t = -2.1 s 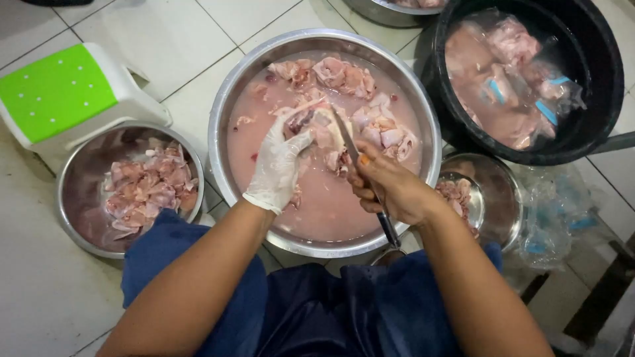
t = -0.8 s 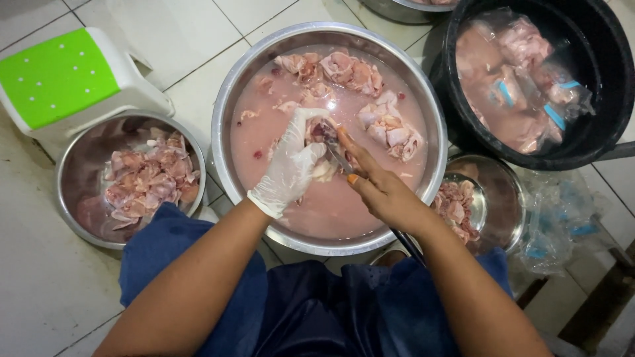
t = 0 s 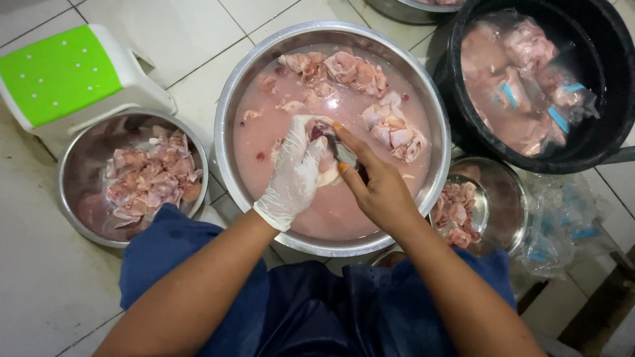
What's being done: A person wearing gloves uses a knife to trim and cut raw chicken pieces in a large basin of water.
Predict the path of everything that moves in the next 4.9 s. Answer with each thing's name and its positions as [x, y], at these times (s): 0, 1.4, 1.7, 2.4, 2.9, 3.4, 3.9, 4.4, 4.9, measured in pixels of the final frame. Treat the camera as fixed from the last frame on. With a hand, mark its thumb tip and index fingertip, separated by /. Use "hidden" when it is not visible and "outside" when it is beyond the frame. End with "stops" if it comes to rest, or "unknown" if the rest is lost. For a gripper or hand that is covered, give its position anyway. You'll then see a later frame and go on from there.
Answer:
black-handled kitchen knife: [369, 188] [366, 199] [388, 201] [372, 197] [370, 199] [390, 197] [377, 201] [369, 193] [396, 199]
raw chicken thigh with skin: [322, 147] [325, 157] [328, 154] [325, 156] [321, 161] [328, 158] [335, 167] [333, 164] [337, 157]
left hand: [330, 134]/[326, 113] [321, 140]/[317, 134] [329, 153]/[319, 136] [328, 159]/[328, 139] [334, 149]/[326, 139] [332, 168]/[324, 141] [345, 166]/[347, 149] [340, 153]/[339, 150] [333, 161]/[333, 149]
right hand: [343, 169]/[337, 130] [350, 150]/[340, 125] [362, 151]/[350, 135] [346, 179]/[345, 135] [341, 166]/[334, 136] [364, 156]/[360, 147] [346, 176]/[339, 136] [343, 168]/[338, 137] [371, 156]/[379, 124]

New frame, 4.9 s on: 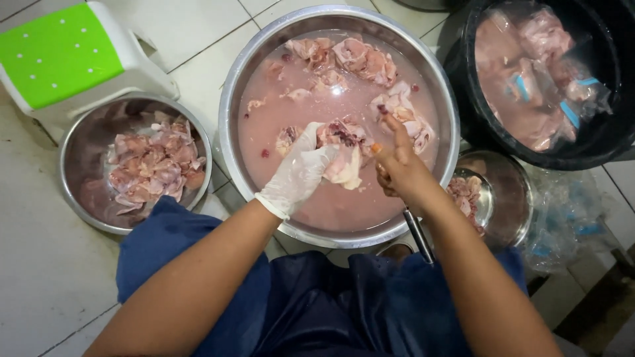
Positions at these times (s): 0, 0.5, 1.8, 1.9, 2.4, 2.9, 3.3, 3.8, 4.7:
black-handled kitchen knife: [403, 193] [383, 197] [384, 197] [382, 194] [397, 167] [390, 196] [396, 181] [403, 178] [389, 192]
raw chicken thigh with skin: [342, 149] [337, 147] [341, 152] [342, 152] [340, 142] [338, 144] [343, 145] [330, 132] [332, 125]
left hand: [339, 153]/[339, 140] [339, 149]/[337, 141] [341, 148]/[339, 145] [340, 150]/[338, 148] [341, 150]/[345, 126] [341, 158]/[347, 126] [353, 153]/[355, 125] [329, 122]/[319, 111] [330, 122]/[321, 120]
right hand: [378, 150]/[388, 116] [357, 167]/[350, 131] [366, 156]/[357, 133] [366, 151]/[358, 129] [386, 135]/[388, 99] [363, 154]/[356, 128] [377, 132]/[376, 111] [387, 129]/[398, 120] [352, 189]/[362, 187]

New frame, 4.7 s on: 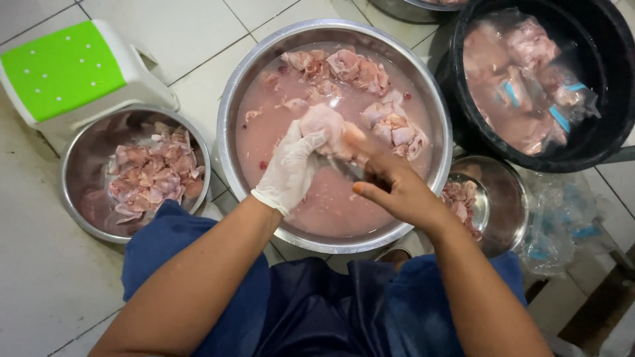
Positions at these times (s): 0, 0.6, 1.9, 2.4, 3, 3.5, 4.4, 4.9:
raw chicken thigh with skin: [327, 131] [331, 118] [334, 142] [338, 140] [336, 146] [330, 144] [331, 153] [335, 155]
left hand: [326, 127]/[316, 126] [329, 148]/[317, 105] [330, 127]/[338, 125] [325, 130]/[331, 130] [340, 140]/[336, 137] [330, 136]/[330, 132] [341, 140]/[344, 139] [332, 147]/[338, 143]
right hand: [347, 190]/[357, 190] [379, 148]/[366, 123] [370, 165]/[354, 138] [374, 151]/[357, 132] [372, 156]/[359, 135] [358, 170]/[356, 127] [350, 165]/[348, 144] [373, 153]/[359, 141]

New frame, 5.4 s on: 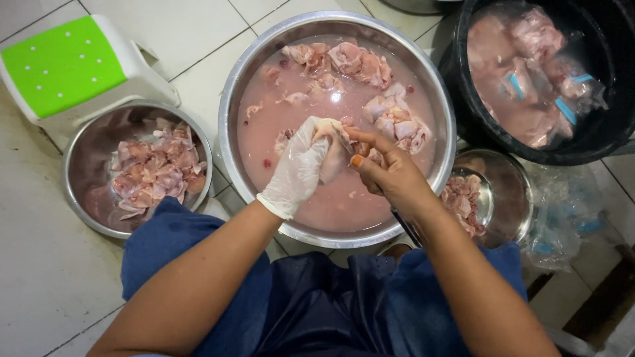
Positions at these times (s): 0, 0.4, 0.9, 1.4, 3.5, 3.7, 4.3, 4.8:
black-handled kitchen knife: [378, 187] [384, 189] [380, 190] [379, 179] [410, 191] [430, 200] [414, 189] [424, 192]
raw chicken thigh with skin: [332, 149] [345, 158] [332, 148] [340, 153] [133, 165] [164, 165] [172, 176] [172, 176]
left hand: [332, 138]/[332, 139] [355, 154]/[354, 141] [334, 136]/[338, 127] [345, 142]/[347, 142] [139, 147]/[152, 155] [184, 151]/[170, 155] [312, 198]/[307, 178] [329, 201]/[326, 177]
right hand: [358, 160]/[352, 135] [362, 147]/[363, 143] [362, 162]/[350, 136] [357, 145]/[359, 129] [373, 174]/[358, 155] [391, 186]/[384, 165] [383, 177]/[382, 163] [403, 187]/[404, 172]

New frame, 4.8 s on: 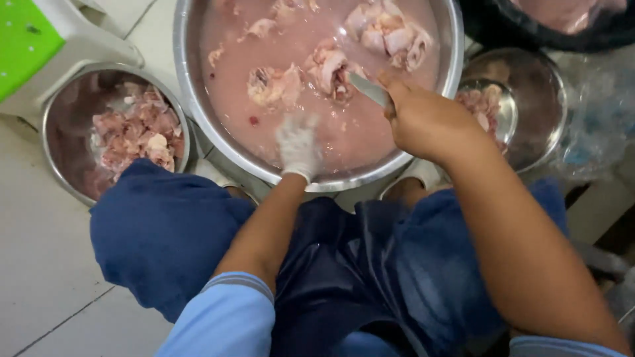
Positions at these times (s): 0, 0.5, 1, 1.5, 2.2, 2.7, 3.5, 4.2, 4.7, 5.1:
black-handled kitchen knife: [412, 117] [407, 113] [403, 107] [410, 98] [398, 104] [407, 118] [407, 121] [402, 122] stops
clump of raw chicken: hidden [331, 133] [380, 133] [407, 138] [373, 137] [364, 137] [357, 141] [364, 145] [354, 146] [370, 146]
left hand: [321, 146]/[315, 119] [299, 130]/[296, 128] [332, 154]/[332, 143] [321, 132]/[329, 135] [309, 139]/[319, 131] [301, 133]/[306, 131] [304, 130]/[300, 128] [303, 148]/[300, 156] [306, 153]/[303, 157] [318, 140]/[313, 144]
right hand: [384, 115]/[386, 96] [378, 98]/[380, 74] [386, 103]/[376, 74] [410, 98]/[388, 73] [384, 100]/[373, 73] [398, 114]/[373, 83] [376, 111]/[374, 102] [368, 111]/[371, 101] [367, 112]/[366, 94] [365, 112]/[365, 95]

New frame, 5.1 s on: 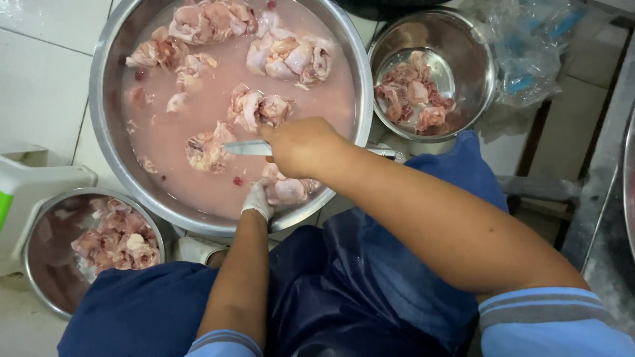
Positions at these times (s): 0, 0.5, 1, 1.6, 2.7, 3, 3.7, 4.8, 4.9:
black-handled kitchen knife: [311, 151] [315, 148] [313, 149] [314, 150] [318, 144] stops
clump of raw chicken: [289, 186] [292, 184] [294, 185] [295, 186] [295, 181] [296, 180] [296, 182] [302, 184] [302, 184]
left hand: [276, 178]/[276, 181] [280, 174]/[265, 180] [284, 177]/[283, 182] [292, 173]/[292, 176] [283, 181]/[282, 177] [285, 181]/[284, 179] [285, 185]/[285, 181] [292, 202]/[297, 180] [282, 192]/[293, 181]
right hand: [272, 158]/[270, 140] [277, 157]/[277, 140] [276, 157]/[274, 139] [277, 158]/[275, 139] [292, 147]/[283, 135] [296, 150]/[280, 133] [295, 150]/[284, 137] [296, 146]/[289, 130] [296, 147]/[287, 130]

